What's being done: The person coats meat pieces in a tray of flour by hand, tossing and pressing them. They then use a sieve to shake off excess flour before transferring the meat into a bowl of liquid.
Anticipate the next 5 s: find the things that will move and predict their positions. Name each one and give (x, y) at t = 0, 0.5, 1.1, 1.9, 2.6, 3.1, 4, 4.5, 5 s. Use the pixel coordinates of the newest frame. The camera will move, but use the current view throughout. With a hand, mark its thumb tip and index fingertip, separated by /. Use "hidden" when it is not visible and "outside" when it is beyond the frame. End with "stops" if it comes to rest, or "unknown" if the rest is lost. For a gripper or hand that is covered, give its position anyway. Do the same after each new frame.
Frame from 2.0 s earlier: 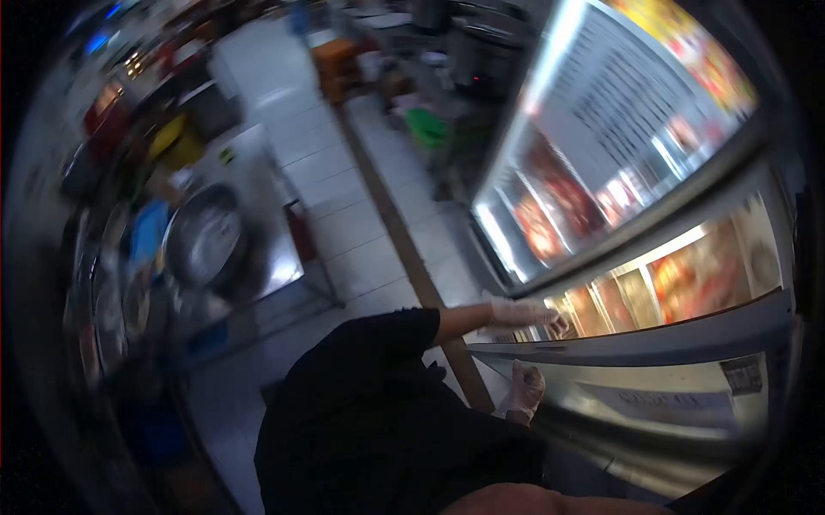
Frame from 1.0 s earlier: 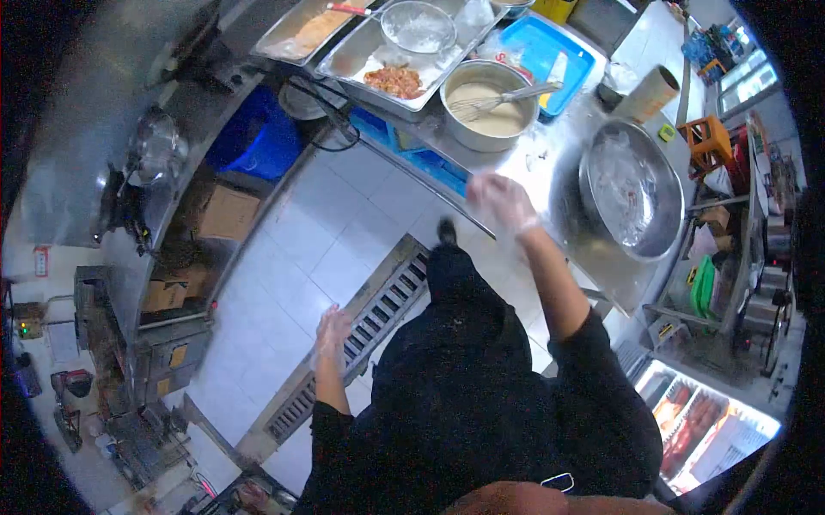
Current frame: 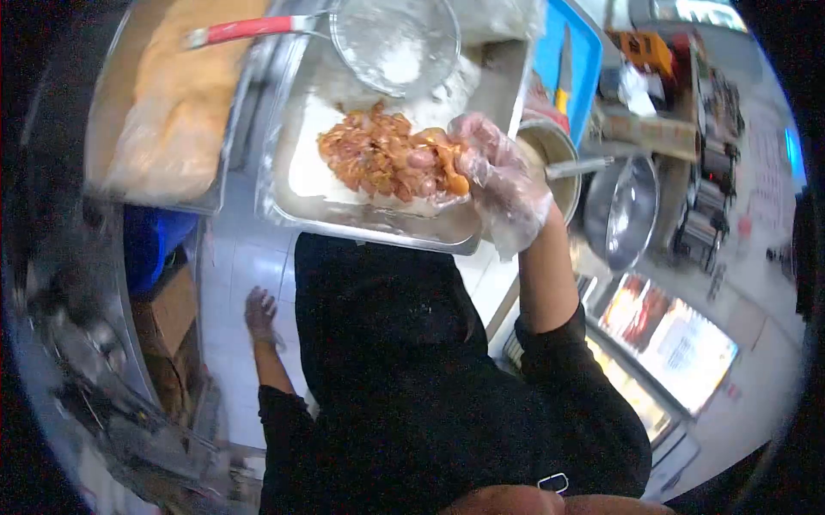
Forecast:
red-handled metal sieve: (393, 39) (393, 39) (393, 39) (393, 39) (393, 39) (393, 39) (398, 40) outside outside
clear plastic bag of flour: (496, 18) (496, 18) (496, 18) (496, 18) (496, 18) (496, 18) (496, 18) (510, 9) (544, 38)
single raw meat piece: (450, 161) (469, 169) (413, 167) (454, 184) (562, 392) outside hidden hidden hidden
left hand: (255, 296)/(257, 288) (264, 274)/(264, 268) (390, 176)/(402, 150) (427, 179)/(426, 165) (516, 409)/(512, 349) outside (269, 51)/(251, 35) (248, 53)/(214, 57) (300, 8)/(265, 11)
right hand: (465, 159)/(451, 133) (466, 192)/(466, 151) (413, 169)/(417, 151) (487, 216)/(495, 161) (593, 450)/(609, 376) outside (447, 151)/(447, 140) (536, 17)/(545, 14) (580, 45)/(568, 47)

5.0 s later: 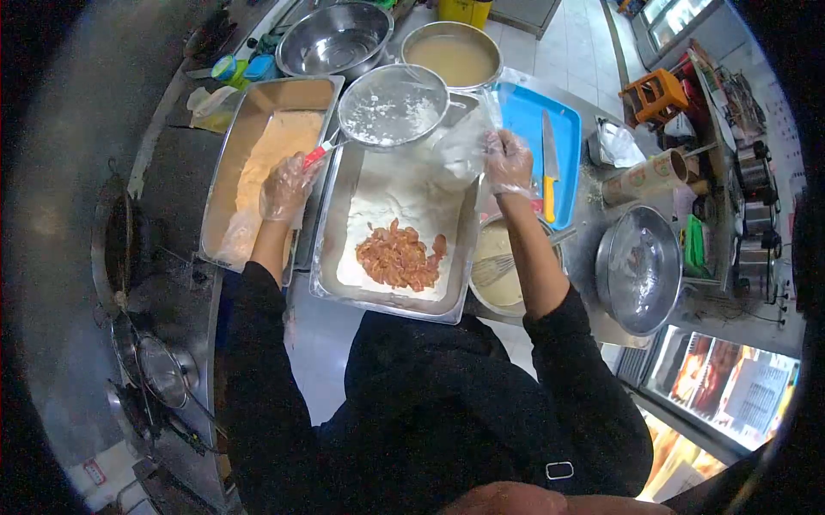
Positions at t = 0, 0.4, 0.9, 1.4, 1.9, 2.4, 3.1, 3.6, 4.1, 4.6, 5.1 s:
red-handled metal sieve: (393, 106) (439, 115) (436, 129) stops
clear plastic bag of flour: (469, 142) (451, 215) (467, 214) (409, 214) (394, 247) (390, 199) (388, 230) (386, 226) (387, 217) (395, 211) (405, 215)
left hand: (318, 164)/(301, 165) (350, 147)/(337, 140) (357, 156)/(345, 138) (414, 264)/(404, 194) (397, 278)/(423, 236) (387, 214)/(420, 214) (399, 231)/(427, 233) (371, 216)/(417, 217) (370, 222)/(424, 225) (403, 255)/(424, 245) (408, 261)/(397, 217)
right hand: (487, 136)/(486, 140) (460, 205)/(461, 206) (480, 208)/(479, 215) (460, 213)/(455, 210) (412, 176)/(422, 169) (411, 191)/(436, 159) (407, 241)/(408, 200) (410, 248)/(403, 209) (412, 250)/(402, 214) (431, 252)/(430, 213) (434, 197)/(441, 193)

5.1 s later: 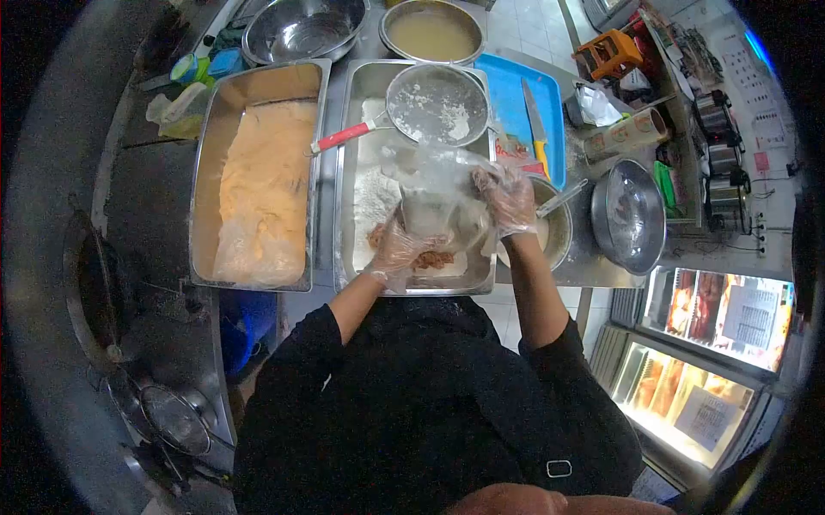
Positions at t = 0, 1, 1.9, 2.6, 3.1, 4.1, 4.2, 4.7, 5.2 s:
clear plastic bag of flour: (438, 193) (437, 99) (437, 99) (437, 99) (437, 99) (437, 99) (437, 99) (437, 99) (498, 71)
left hand: (447, 239)/(423, 196) (344, 238)/(348, 230) (342, 242)/(351, 235) stops
right hand: (476, 170)/(478, 167) (390, 195)/(386, 177) (411, 218)/(418, 212) (393, 231)/(402, 211) (442, 180)/(446, 173) (440, 203)/(447, 201) (432, 221)/(439, 215) (458, 108)/(487, 94) (546, 18)/(554, 25)

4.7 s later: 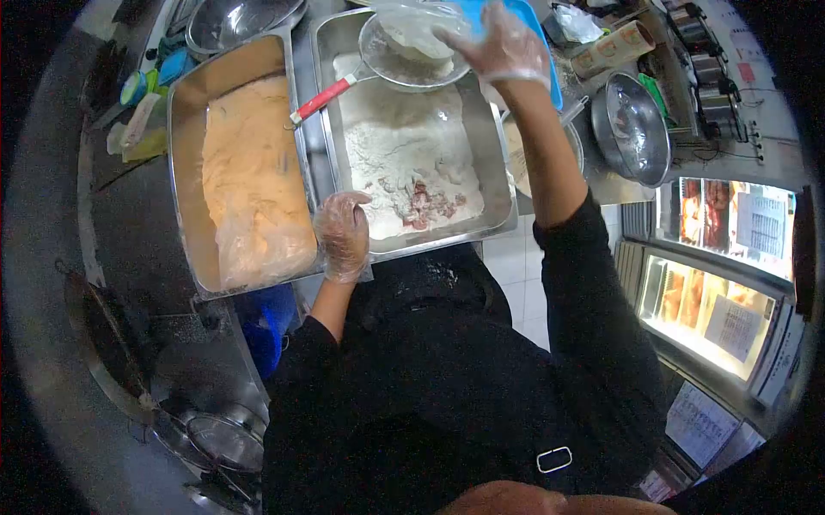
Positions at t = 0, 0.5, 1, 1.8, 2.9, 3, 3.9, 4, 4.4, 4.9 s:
clear plastic bag of flour: (423, 30) outside (479, 2) (480, 18) stops
pile of raw meat pieces: (423, 205) (423, 205) (423, 205) (414, 208) (408, 197) (406, 201) (402, 173) (398, 168) (402, 170) (400, 180)
right hand: (449, 37)/(476, 19) outside outside (399, 217)/(383, 182) (396, 219)/(375, 164) (392, 224)/(362, 183) (413, 207)/(423, 194) (419, 190)/(431, 176) (378, 193)/(376, 164) (410, 170)/(414, 155)

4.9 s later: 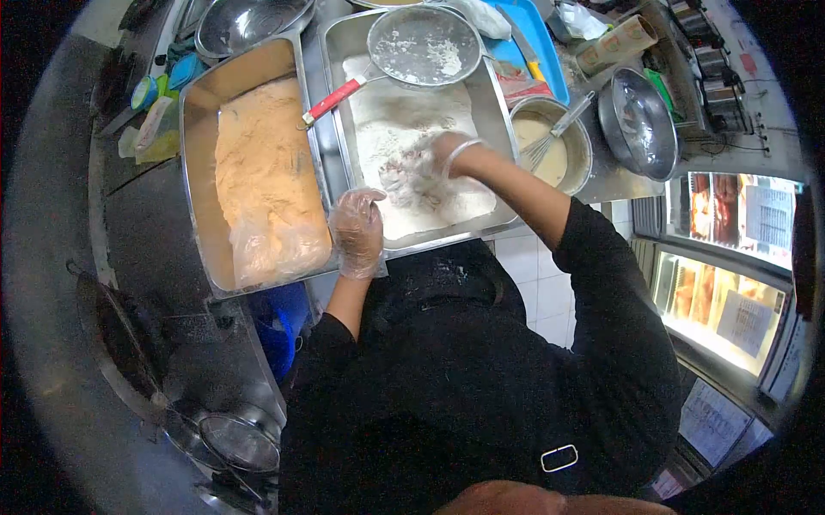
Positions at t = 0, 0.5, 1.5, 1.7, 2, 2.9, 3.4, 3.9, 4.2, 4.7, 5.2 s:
pile of raw meat pieces: (412, 178) (416, 190) (423, 162) (417, 152) (420, 158) (429, 171) (439, 163) (444, 156) (435, 153) (431, 157) (430, 163)
left hand: (371, 207)/(377, 199) (370, 206)/(379, 200) (371, 205)/(379, 199) (370, 206)/(377, 198) (370, 206)/(378, 198) (398, 167)/(403, 159) (392, 153)/(385, 146) (398, 159)/(398, 149) (385, 149)/(386, 137) (399, 171)/(391, 152) (408, 175)/(404, 156)
right hand: (422, 168)/(425, 152) (422, 209)/(403, 178) (436, 176)/(443, 171) (420, 134)/(429, 132) (430, 174)/(435, 164) (434, 173)/(444, 160) (463, 157)/(468, 153) (401, 196)/(397, 193) (448, 156)/(446, 149) (428, 153)/(442, 153) (432, 160)/(438, 143)

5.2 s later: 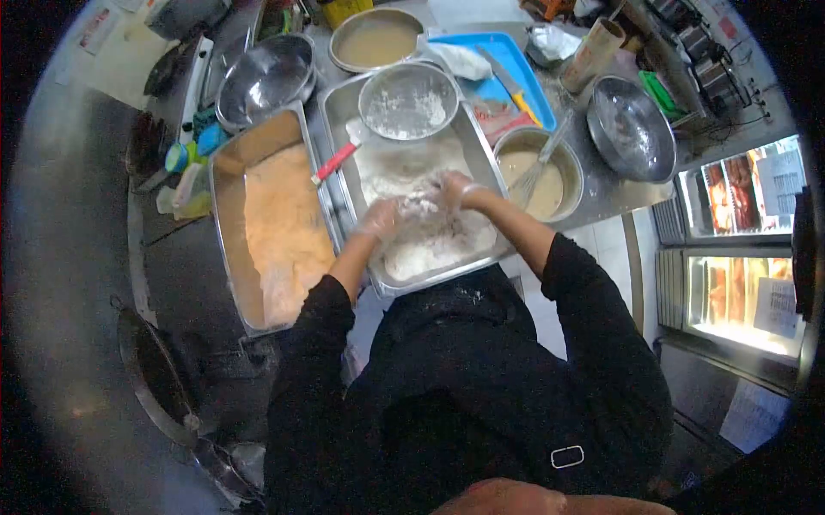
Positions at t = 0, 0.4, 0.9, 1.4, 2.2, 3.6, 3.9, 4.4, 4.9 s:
pile of raw meat pieces: (419, 209) (419, 203) (418, 199) (423, 199) (419, 196) (439, 226) (433, 217) (440, 203) (427, 210)
left hand: (409, 221)/(405, 204) (399, 200)/(392, 190) (395, 193)/(393, 177) (404, 246)/(395, 229) (403, 208)/(402, 198) (433, 249)/(418, 199) (428, 242)/(420, 208) (421, 238)/(416, 206) (413, 228)/(411, 197)
right hand: (425, 205)/(432, 189) (436, 195)/(445, 179) (434, 194)/(438, 184) (453, 256)/(463, 235) (430, 227)/(424, 200) (439, 196)/(444, 187) (453, 214)/(452, 208) (460, 222)/(462, 202) (439, 236)/(421, 199)

